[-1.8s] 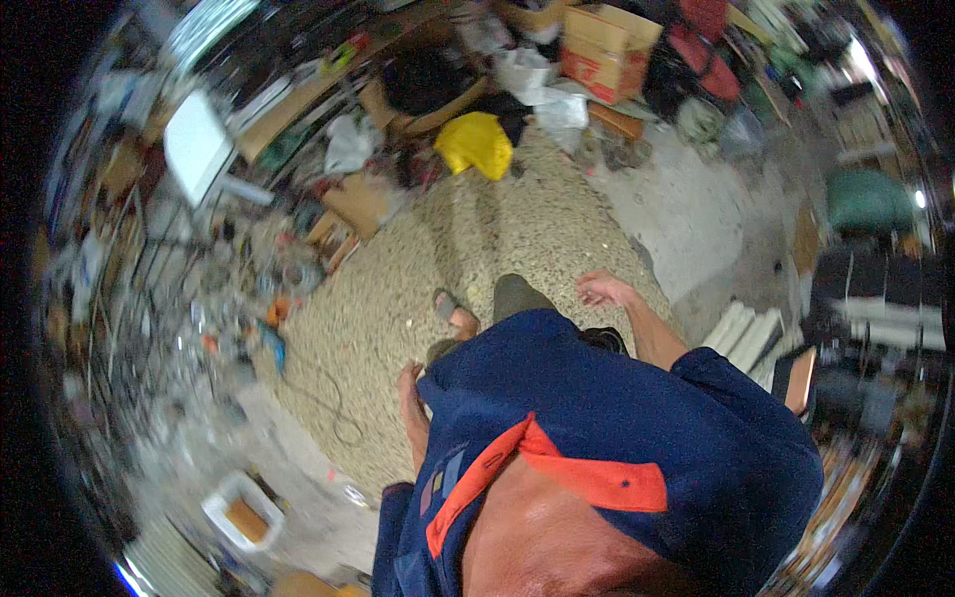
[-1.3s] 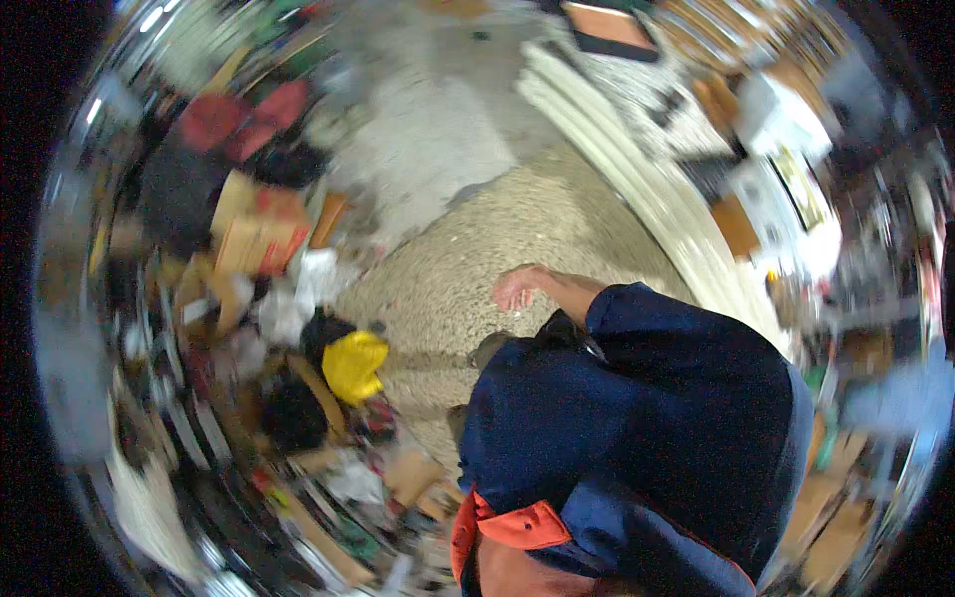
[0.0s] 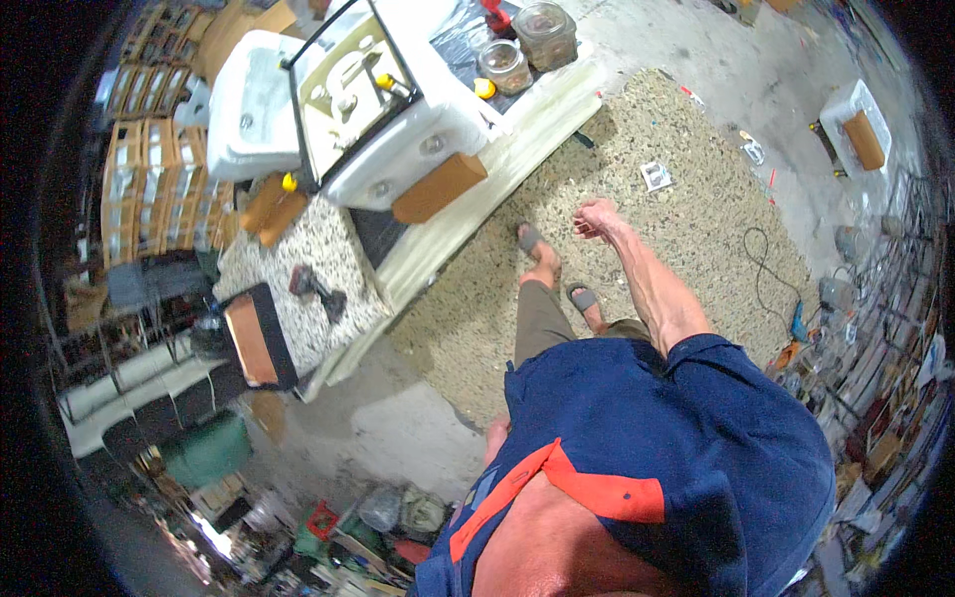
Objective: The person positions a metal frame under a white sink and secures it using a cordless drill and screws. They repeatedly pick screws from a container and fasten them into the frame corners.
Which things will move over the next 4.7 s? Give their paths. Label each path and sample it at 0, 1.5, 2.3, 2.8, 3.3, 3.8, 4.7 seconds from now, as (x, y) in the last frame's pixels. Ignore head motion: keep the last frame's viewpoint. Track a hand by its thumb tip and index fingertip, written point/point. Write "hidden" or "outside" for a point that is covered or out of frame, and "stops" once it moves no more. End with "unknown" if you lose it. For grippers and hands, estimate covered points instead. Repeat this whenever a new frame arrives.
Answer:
pale wooden strip: hidden (482, 109) (550, 93) (352, 54) (403, 78) (416, 86) (421, 64)
left hand: (512, 418)/(513, 419) (391, 160)/(361, 145) (331, 127)/(326, 126) (341, 44)/(348, 41) (396, 68)/(397, 64) (407, 60)/(406, 58) (406, 51)/(409, 48)
right hand: (575, 213)/(576, 214) (500, 128)/(507, 123) (599, 137)/(599, 142) (406, 58)/(411, 48) (519, 53)/(520, 46) (524, 58)/(524, 57) (520, 88)/(532, 87)

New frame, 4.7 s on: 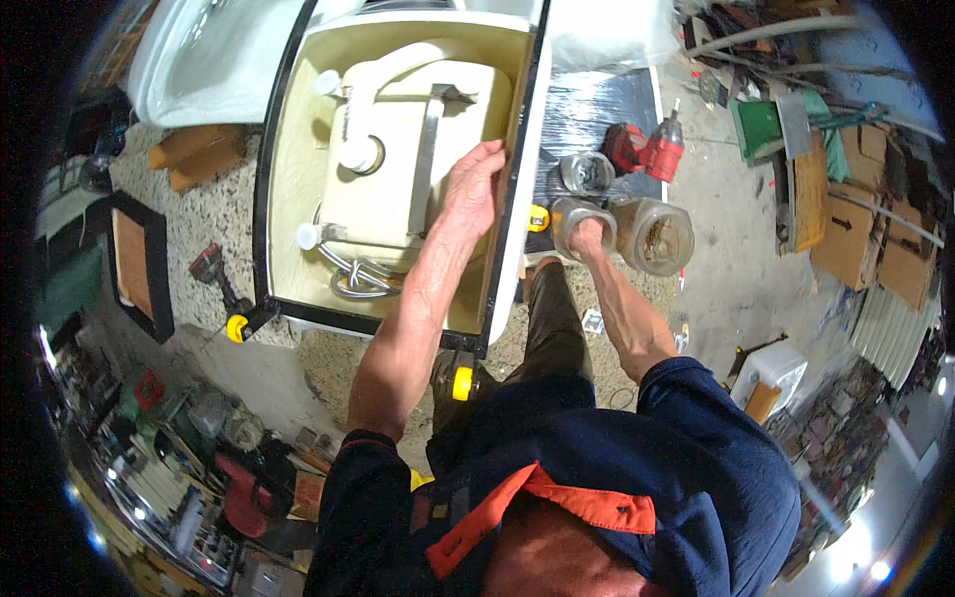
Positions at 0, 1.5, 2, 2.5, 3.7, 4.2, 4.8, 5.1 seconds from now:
brass screw: hidden hidden hidden (702, 180) (678, 101) stops
left hand: (502, 151)/(508, 143) (518, 129)/(525, 138) (512, 133)/(521, 142) (511, 135)/(524, 143) (549, 158)/(519, 140) (550, 151)/(530, 146) (540, 144)/(525, 143) (544, 142)/(521, 138)
right hand: (563, 221)/(573, 224) (644, 224)/(644, 228) (650, 231)/(656, 230) (713, 163)/(711, 168) (678, 88)/(679, 98) (674, 86)/(674, 96) (681, 96)/(687, 101) (616, 185)/(618, 188)

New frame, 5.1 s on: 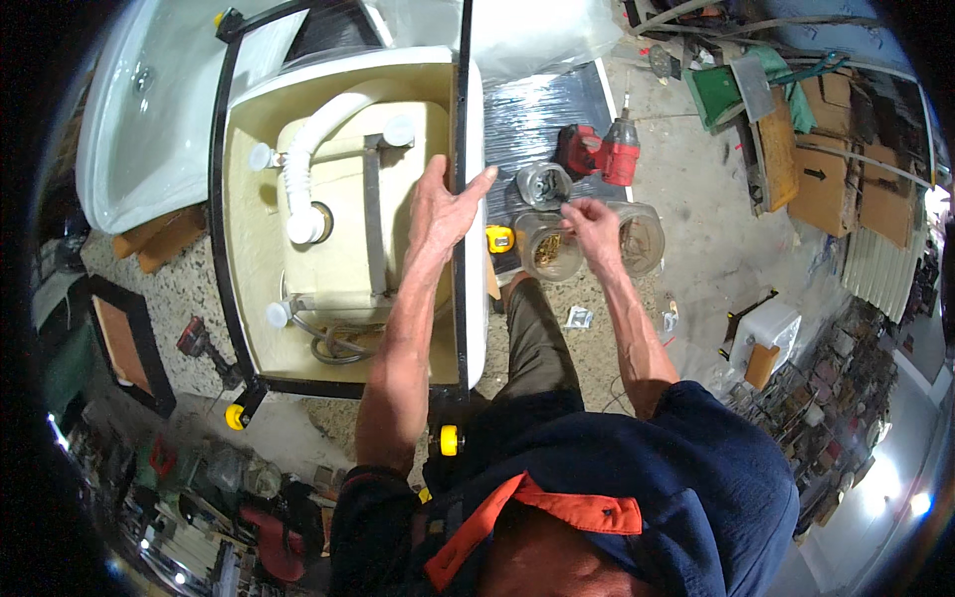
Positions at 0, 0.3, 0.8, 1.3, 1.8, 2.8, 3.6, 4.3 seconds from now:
red cordless impact drill: (601, 154) (603, 152) (618, 147) (669, 191) (618, 174) (616, 105) (547, 55) (626, 50)
brass screw: (627, 99) (626, 99) (643, 76) (634, 80) (495, 99) (461, 100) (438, 101) hidden
left hand: (492, 175)/(468, 173) (486, 145)/(457, 166) (500, 157)/(469, 170) (504, 154)/(480, 159) (501, 152)/(485, 157) (515, 142)/(495, 143) (513, 144)/(495, 147) (528, 143)/(520, 140)
right hand: (576, 197)/(579, 197) (580, 160)/(600, 158) (608, 137)/(615, 132) (649, 181)/(653, 161) (602, 176)/(615, 186) (594, 129)/(578, 73) (572, 85)/(578, 67) (626, 78)/(633, 69)

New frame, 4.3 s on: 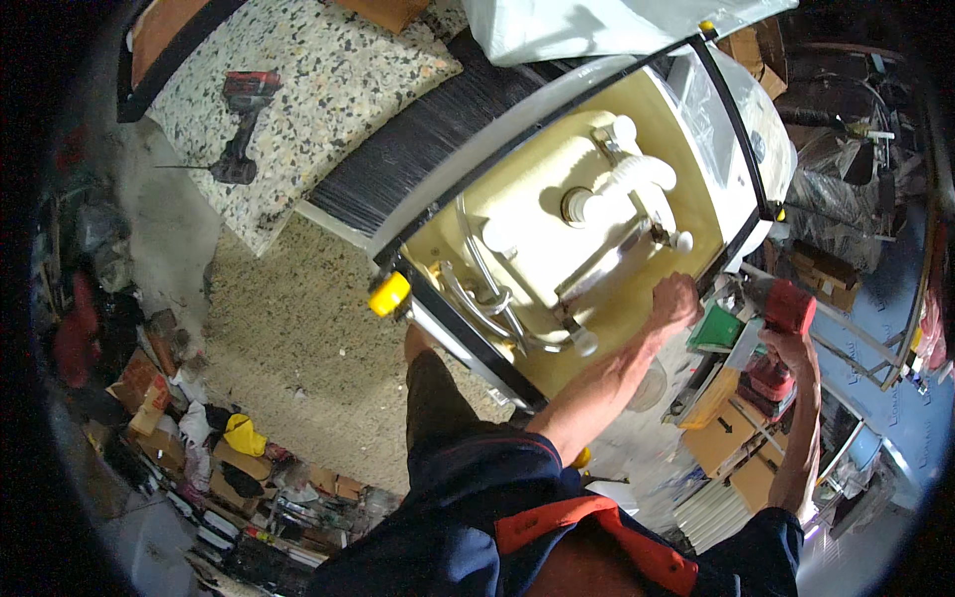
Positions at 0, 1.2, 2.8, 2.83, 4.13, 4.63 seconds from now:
red cordless impact drill: (777, 328) (775, 346) (748, 304) (748, 297) (760, 322) (755, 318)
left hand: (689, 305)/(684, 297) (694, 304)/(689, 296) (661, 268)/(644, 246) (662, 271)/(643, 246) (672, 279)/(653, 263) (675, 289)/(658, 272)
right hand: (764, 335)/(768, 334) (765, 336)/(768, 340) (736, 294)/(738, 297) (736, 291)/(738, 294) (753, 326)/(754, 330) (750, 323)/(748, 325)

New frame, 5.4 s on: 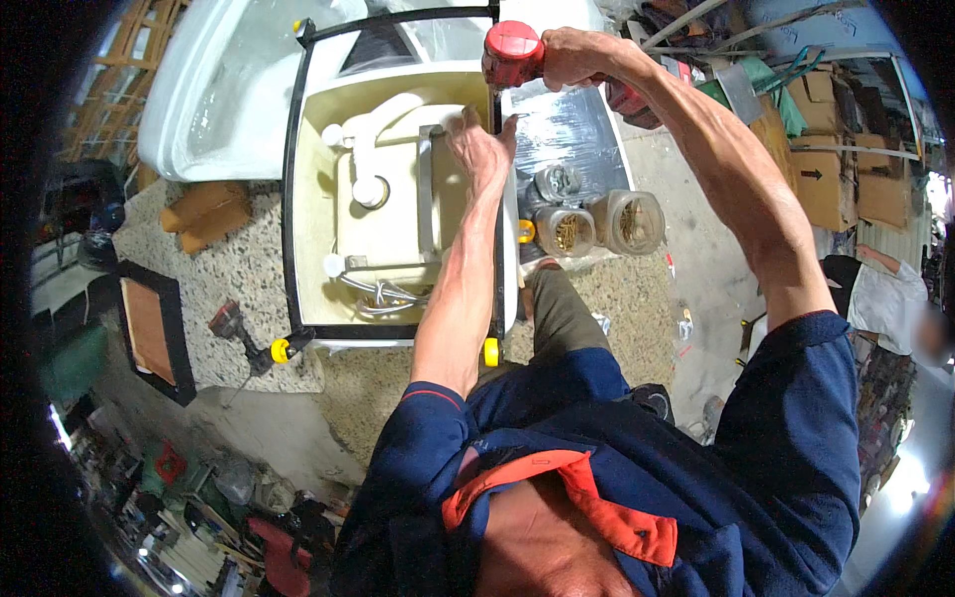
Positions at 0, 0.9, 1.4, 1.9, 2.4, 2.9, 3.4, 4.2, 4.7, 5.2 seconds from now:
red cordless impact drill: (561, 66) (682, 342) (663, 384) (658, 384) (671, 365) (640, 402) (604, 429) (648, 400) (633, 373) (620, 289)
brass screw: hidden hidden hidden hidden (664, 243) (626, 358) (554, 370) (620, 358) (573, 281) (542, 209)
left hand: (507, 114)/(481, 111) (631, 219)/(636, 216) (608, 230)/(605, 227) (612, 226)/(608, 223) (666, 239)/(662, 240) (623, 332)/(626, 305) (564, 373)/(556, 363) (620, 355)/(627, 354) (478, 260)/(464, 247) (533, 201)/(509, 213)
right hand: (569, 81)/(571, 78) (690, 328)/(683, 322) (665, 380)/(663, 372) (661, 381)/(658, 371) (669, 359)/(668, 351) (638, 399)/(636, 385) (614, 431)/(596, 403) (630, 399)/(625, 385) (620, 376)/(617, 362) (599, 289)/(605, 285)

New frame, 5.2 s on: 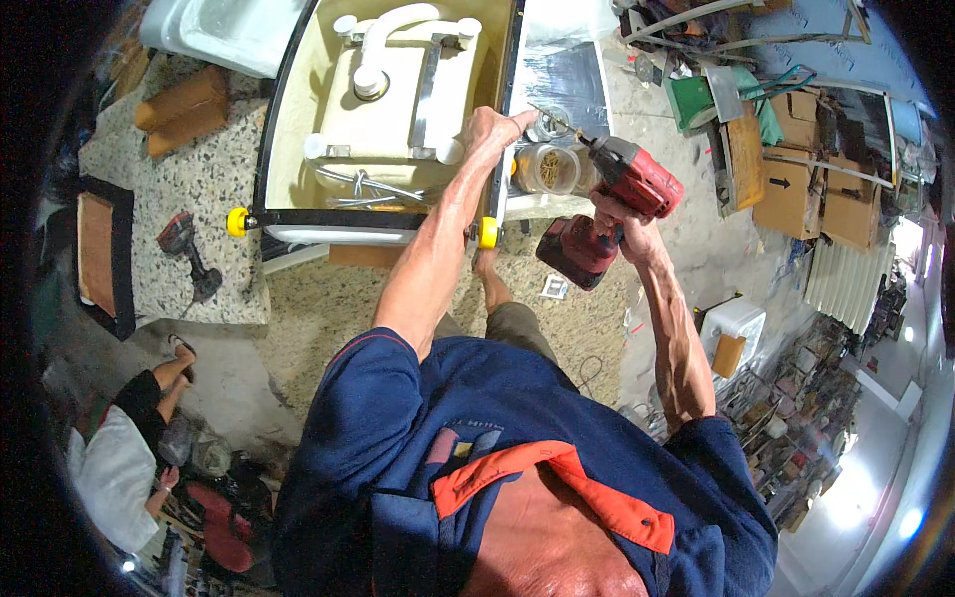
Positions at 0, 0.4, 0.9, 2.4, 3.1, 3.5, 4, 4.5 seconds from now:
red cordless impact drill: (615, 204) (611, 174) (614, 159) (613, 87) (610, 89) (601, 91) (600, 86) (653, 114)
brass screw: (549, 116) (532, 98) (526, 89) hidden hidden hidden hidden hidden
left hand: (533, 120)/(504, 131) (537, 120)/(511, 131) (540, 120)/(508, 131) (541, 125)/(515, 128) (536, 122)/(511, 125) (541, 122)/(514, 124) (518, 88)/(514, 87) (566, 56)/(559, 55)
right hand: (595, 200)/(599, 200) (591, 168)/(597, 169) (596, 156)/(600, 157) (593, 95)/(610, 94) (590, 96)/(605, 97) (585, 100)/(598, 96) (584, 93)/(557, 65) (642, 110)/(639, 103)

